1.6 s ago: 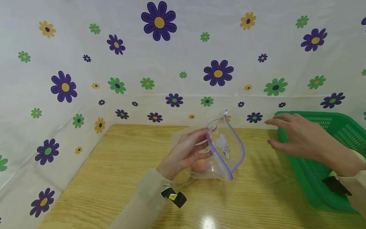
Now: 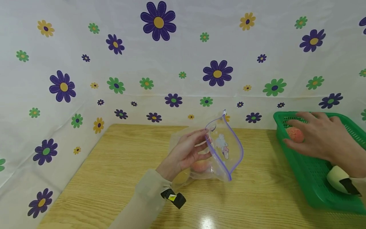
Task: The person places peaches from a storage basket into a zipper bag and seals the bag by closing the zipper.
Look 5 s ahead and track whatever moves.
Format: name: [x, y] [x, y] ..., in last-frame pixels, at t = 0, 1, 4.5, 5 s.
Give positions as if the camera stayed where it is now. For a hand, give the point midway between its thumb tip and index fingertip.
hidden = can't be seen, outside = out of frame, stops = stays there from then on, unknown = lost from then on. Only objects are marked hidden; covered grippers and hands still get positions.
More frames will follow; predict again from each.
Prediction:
right hand: [275, 132] [287, 133] unknown

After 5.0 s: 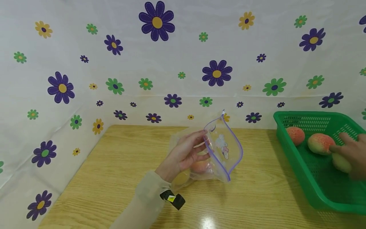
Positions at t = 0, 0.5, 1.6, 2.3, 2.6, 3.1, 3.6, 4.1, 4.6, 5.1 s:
pale yellow peach with red blush: hidden hidden [328, 146] [323, 143] [320, 141] [310, 137] [303, 135] [292, 132] [283, 130] [270, 130]

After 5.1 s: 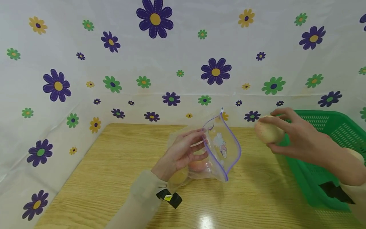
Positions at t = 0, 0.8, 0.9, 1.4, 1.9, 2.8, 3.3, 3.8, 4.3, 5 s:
clear zipper bag with purple seal: [207, 153] [207, 153] [208, 153] [207, 153] [207, 153] [204, 152] [203, 151] [203, 152] [201, 147] [201, 147]
pale yellow peach with red blush: [269, 130] [246, 131] [243, 131] [231, 133] [224, 133] [219, 134] [214, 142] [213, 142] [212, 137] hidden
left hand: [197, 130] [198, 131] [198, 130] [198, 131] [199, 130] [196, 128] [194, 126] [195, 123] [189, 112] [192, 119]
right hand: [254, 134] [233, 133] [230, 134] [218, 137] [212, 136] [209, 137] [207, 136] [210, 142] [210, 137] [208, 137]

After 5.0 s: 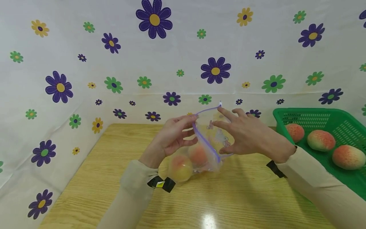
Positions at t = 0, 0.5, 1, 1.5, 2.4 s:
clear zipper bag with purple seal: [201, 146] [203, 145] [207, 147] [212, 151] [212, 151]
left hand: [192, 118] [194, 120] [201, 126] [205, 131] [205, 130]
right hand: [209, 136] [214, 135] [225, 136] [242, 135] [266, 132]

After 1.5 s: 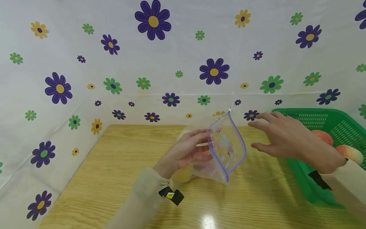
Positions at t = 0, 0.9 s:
right hand: [240, 135] [265, 132]

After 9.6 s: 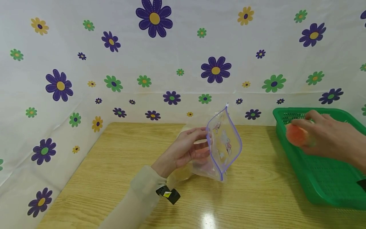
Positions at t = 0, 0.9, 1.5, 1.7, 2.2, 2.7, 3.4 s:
red and yellow peach: [299, 134] [283, 133] [273, 133] [270, 134] [260, 134] [250, 136] [227, 134]
right hand: [283, 137] [268, 137] [259, 139] [256, 139] [247, 138] [238, 140] [218, 137]

